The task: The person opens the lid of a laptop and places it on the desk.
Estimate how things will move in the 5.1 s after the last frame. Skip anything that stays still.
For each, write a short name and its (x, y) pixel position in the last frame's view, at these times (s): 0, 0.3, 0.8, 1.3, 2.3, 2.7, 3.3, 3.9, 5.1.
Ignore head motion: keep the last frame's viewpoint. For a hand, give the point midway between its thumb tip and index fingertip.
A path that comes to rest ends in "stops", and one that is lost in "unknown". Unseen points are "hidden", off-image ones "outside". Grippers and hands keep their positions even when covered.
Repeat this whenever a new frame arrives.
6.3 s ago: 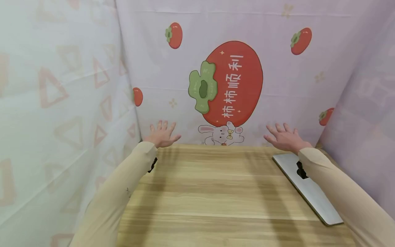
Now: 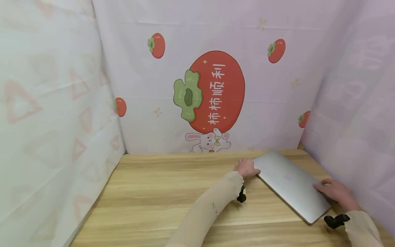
silver laptop: (289, 183) (286, 182) (282, 182) (279, 182) (273, 182) (270, 182) (266, 182) (262, 183) (250, 187)
left hand: (257, 173) (254, 173) (250, 171) (248, 171) (241, 173) (238, 173) (232, 173) (229, 174) (217, 181)
right hand: (322, 184) (317, 183) (313, 182) (310, 181) (303, 181) (300, 180) (294, 180) (289, 180) (275, 180)

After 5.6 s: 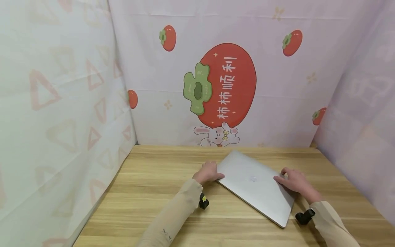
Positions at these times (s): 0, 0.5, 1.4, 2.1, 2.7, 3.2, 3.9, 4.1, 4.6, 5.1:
silver laptop: (254, 184) (250, 185) (241, 185) (234, 186) (228, 186) (223, 187) stops
left hand: (220, 174) (217, 180) (208, 185) (201, 192) (196, 198) (192, 203) (184, 209) (184, 207) (189, 198) (185, 199)
right hand: (280, 177) (275, 176) (263, 175) (252, 172) (244, 171) (237, 169) (234, 174) (234, 180) (224, 197) (218, 213)

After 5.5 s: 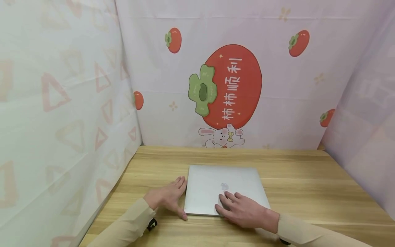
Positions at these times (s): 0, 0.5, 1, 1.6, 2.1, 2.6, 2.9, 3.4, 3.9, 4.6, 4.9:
right hand: (220, 213) (222, 213) (222, 212) (223, 208) (224, 203) (225, 196) (225, 191) (227, 183) (229, 175) (228, 166) (229, 160)

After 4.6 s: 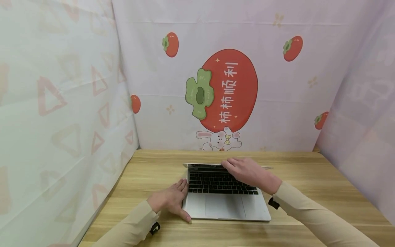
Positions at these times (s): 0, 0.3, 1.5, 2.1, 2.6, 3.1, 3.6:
silver laptop: (224, 189) (224, 188) (225, 181) (224, 178) (225, 176) stops
right hand: (226, 168) (227, 162) (229, 147) (235, 140) (238, 134) stops

